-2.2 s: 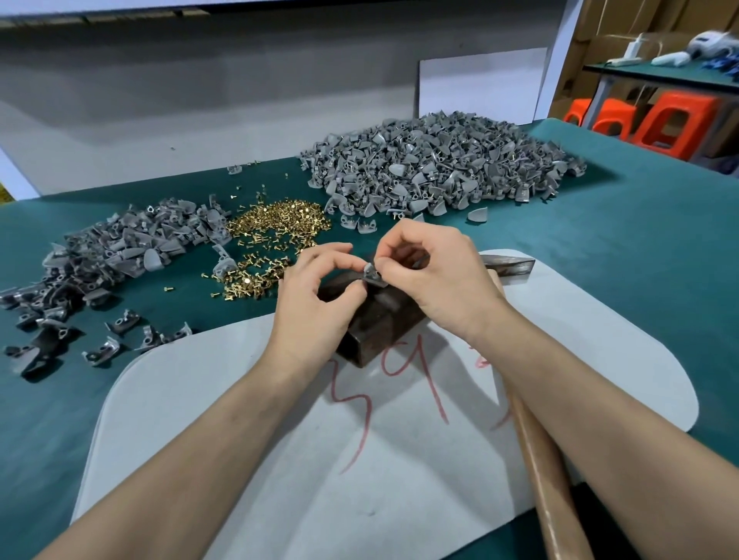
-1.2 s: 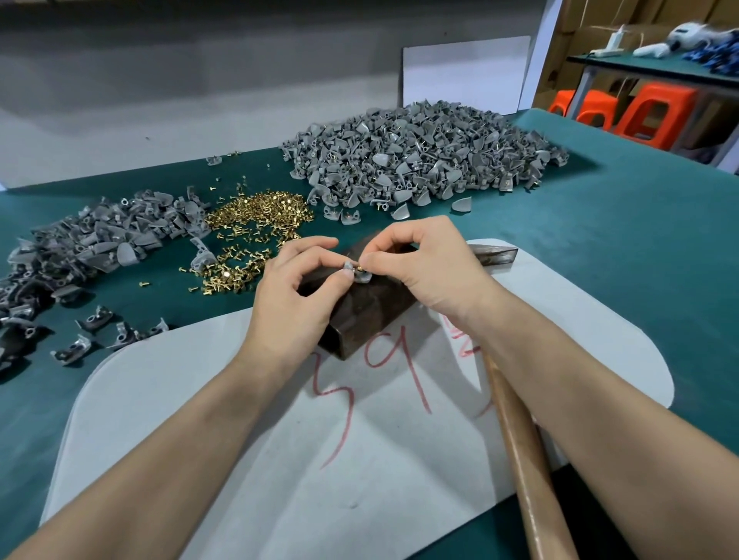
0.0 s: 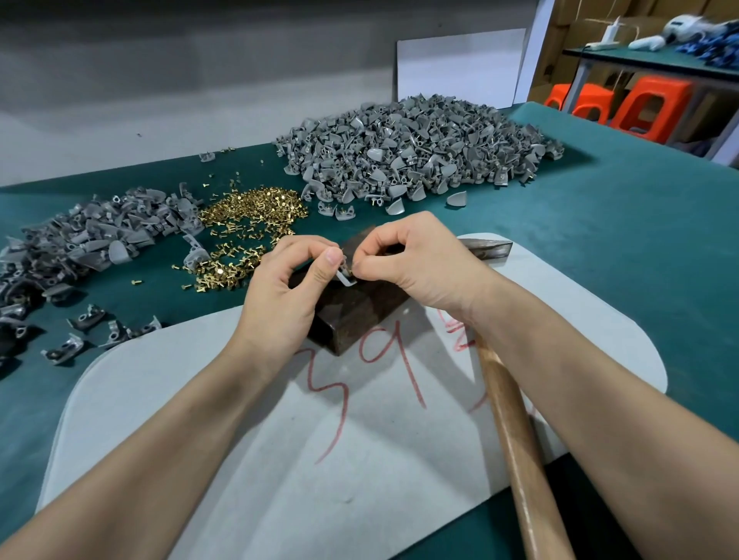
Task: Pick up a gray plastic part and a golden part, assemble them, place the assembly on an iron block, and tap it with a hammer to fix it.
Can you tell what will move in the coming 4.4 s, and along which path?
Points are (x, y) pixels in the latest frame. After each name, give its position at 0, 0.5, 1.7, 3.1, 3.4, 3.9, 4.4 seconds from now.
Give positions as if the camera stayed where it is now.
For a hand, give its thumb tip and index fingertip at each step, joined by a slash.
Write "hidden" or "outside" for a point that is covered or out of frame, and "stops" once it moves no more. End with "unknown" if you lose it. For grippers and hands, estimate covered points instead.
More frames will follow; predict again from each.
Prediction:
wooden-handled hammer: (500, 384) (500, 384) (500, 384) (500, 384) (500, 384) (505, 396) (601, 334)
left hand: (339, 251)/(346, 267) (339, 252)/(346, 264) (343, 252)/(342, 273) (335, 260)/(349, 257) (334, 260)/(350, 258) (343, 269)/(349, 259) (342, 272)/(343, 268)
right hand: (352, 272)/(350, 276) (351, 270)/(351, 275) (345, 272)/(349, 274) (355, 260)/(351, 264) (358, 259)/(352, 264) (453, 295)/(494, 296) (478, 215)/(494, 219)

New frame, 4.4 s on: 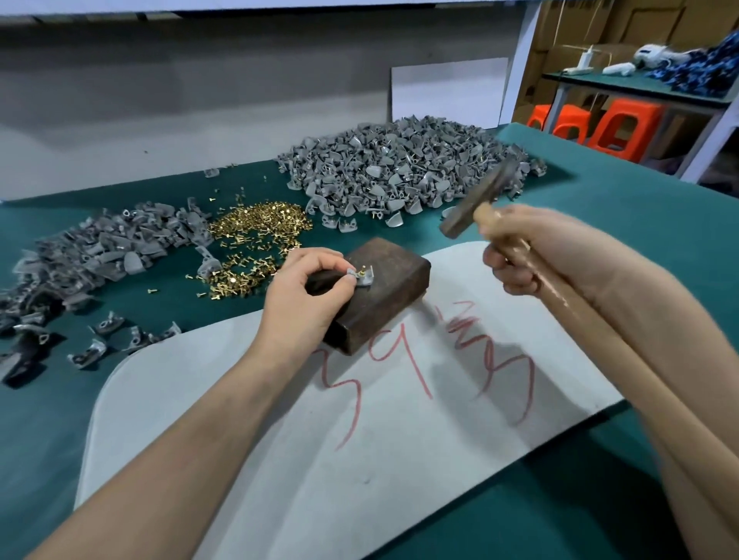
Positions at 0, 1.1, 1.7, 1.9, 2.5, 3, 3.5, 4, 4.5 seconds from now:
wooden-handled hammer: (583, 323) (514, 348) (520, 342) (517, 348) (511, 335) (502, 351) (503, 350) (499, 360) (509, 399)
left hand: (350, 279)/(352, 276) (352, 278)/(353, 276) (351, 276)/(351, 275) (352, 275)/(352, 276) (352, 274)/(354, 278) (348, 273)/(353, 278) (179, 210)/(172, 193) (110, 249)/(131, 259) (298, 219)/(308, 192)
right hand: (475, 227)/(489, 230) (381, 226)/(393, 242) (386, 233)/(403, 241) (379, 231)/(398, 236) (428, 207)/(433, 236) (454, 254)/(459, 255) (459, 251)/(474, 270) (459, 255)/(470, 264) (451, 247)/(460, 246)

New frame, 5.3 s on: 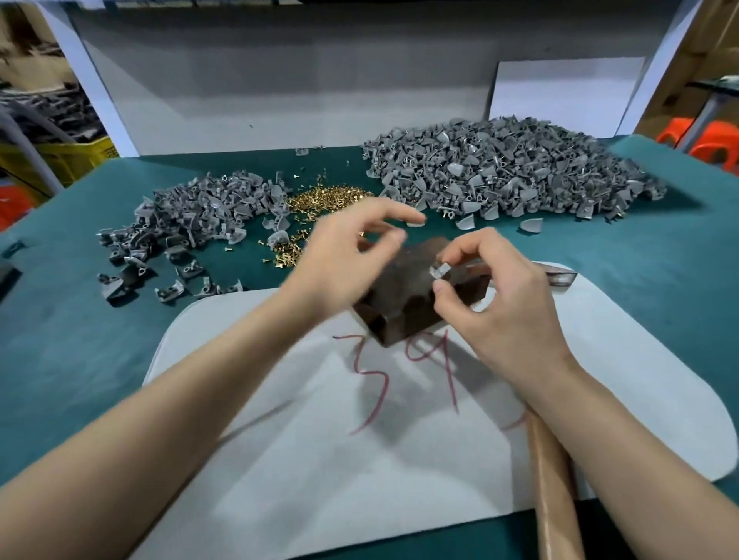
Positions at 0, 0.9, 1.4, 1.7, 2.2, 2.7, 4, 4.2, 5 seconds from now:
gray plastic part: (440, 270) (415, 284) (419, 285) (419, 285) (419, 288) (416, 288) (423, 282) stops
left hand: (399, 235)/(424, 217) (288, 250)/(313, 240) (444, 233)/(450, 212) (452, 238)/(455, 217) (418, 289)/(416, 285) (409, 279)/(416, 276) (418, 298)/(429, 267) stops
right hand: (439, 280)/(441, 263) (426, 280)/(418, 269) (450, 241)/(462, 231) (467, 239)/(461, 242) (432, 284)/(432, 284) (428, 298)/(429, 295) (427, 287)/(430, 293) stops

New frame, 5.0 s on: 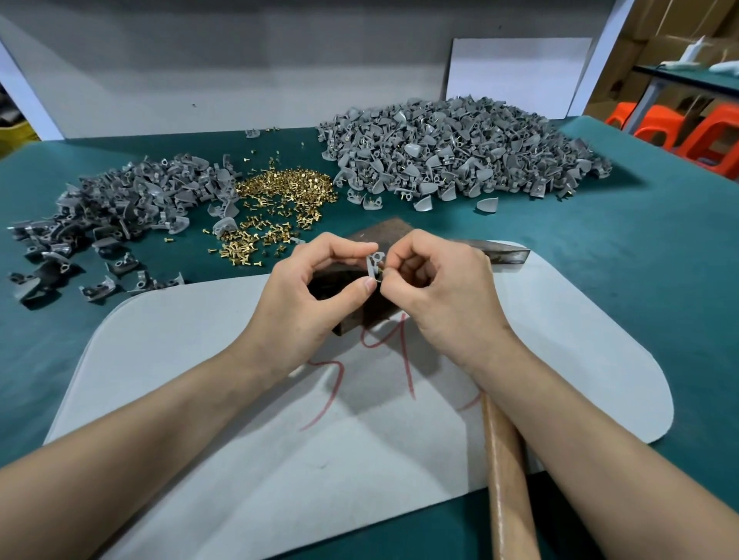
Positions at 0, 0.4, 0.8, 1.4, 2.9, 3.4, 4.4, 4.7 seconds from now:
gray plastic part: (375, 266) (376, 265) (375, 266) (373, 264) (391, 297) (408, 312) (396, 263) (375, 257)
left hand: (375, 283)/(379, 251) (374, 283)/(381, 249) (375, 282)/(382, 250) (375, 281)/(379, 250) (364, 279)/(366, 258) (351, 275)/(366, 260) (376, 280)/(385, 240) (364, 270)/(365, 227)
right hand: (377, 276)/(384, 278) (378, 277)/(383, 278) (377, 276)/(381, 278) (378, 271)/(375, 275) (406, 242)/(412, 246) (410, 275)/(421, 284) (392, 276)/(379, 248) (392, 271)/(371, 228)

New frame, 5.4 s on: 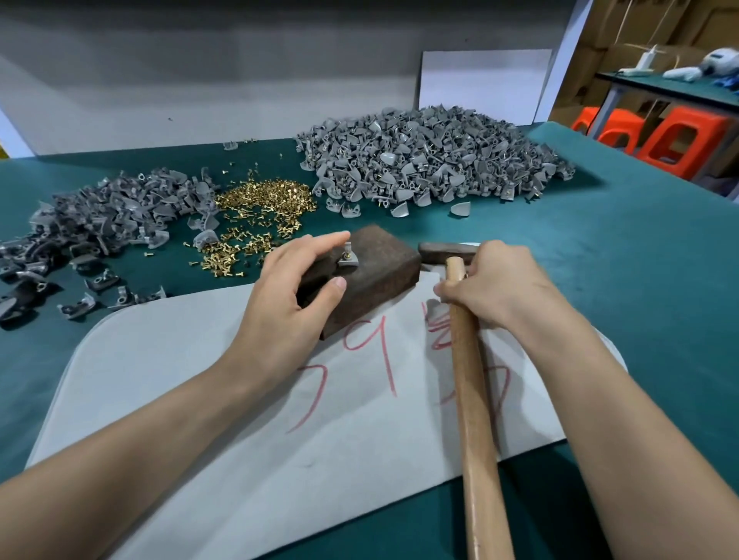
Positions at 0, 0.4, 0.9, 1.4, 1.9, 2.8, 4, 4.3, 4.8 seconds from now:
wooden-handled hammer: (471, 384) (549, 354) (532, 351) (521, 355) (513, 376) (455, 370) (448, 345) (444, 343) (473, 357)
gray plastic part: (348, 257) (348, 257) (348, 257) (335, 266) (329, 272) (324, 271) (323, 271) (322, 270) (328, 266)
small golden rivet: (348, 253) (348, 253) (348, 253) (338, 262) (332, 266) hidden hidden hidden (328, 262)
left hand: (338, 281)/(347, 230) (326, 281)/(343, 222) (317, 271)/(337, 224) (323, 271)/(328, 229) (323, 272)/(326, 265) (325, 270)/(326, 272) stops
right hand: (436, 284)/(467, 284) (465, 260)/(472, 269) (411, 291)/(407, 277) (416, 287)/(415, 263) (393, 237)/(404, 259) (336, 220)/(361, 239) (337, 215)/(362, 228) (324, 216)/(351, 231) (446, 240)/(437, 253)

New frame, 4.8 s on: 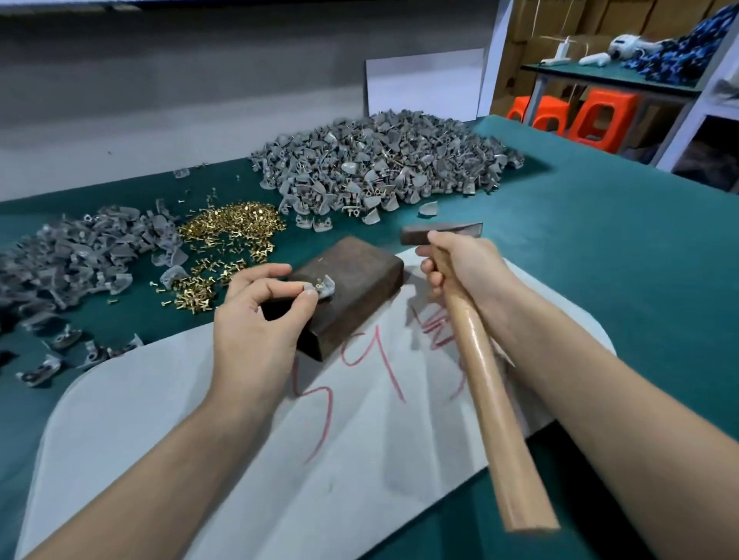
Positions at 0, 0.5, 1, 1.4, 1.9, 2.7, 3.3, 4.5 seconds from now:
wooden-handled hammer: (476, 352) (479, 356) (482, 364) (485, 429) stops
gray plastic part: hidden hidden hidden (215, 215) (338, 285) (324, 291) (326, 292) (333, 296)
left hand: (314, 291)/(313, 293) (324, 136)/(296, 148) (120, 270)/(136, 279) (219, 219)/(223, 217) (320, 305)/(337, 280) (201, 304)/(224, 287) (214, 303)/(217, 268) (329, 266)/(337, 261)
right hand: (424, 242)/(417, 256) (410, 265)/(407, 281) (412, 263)/(426, 268) (402, 247)/(417, 243) (336, 290)/(337, 281) (343, 285)/(327, 289) (348, 282)/(334, 288) (341, 273)/(338, 261)

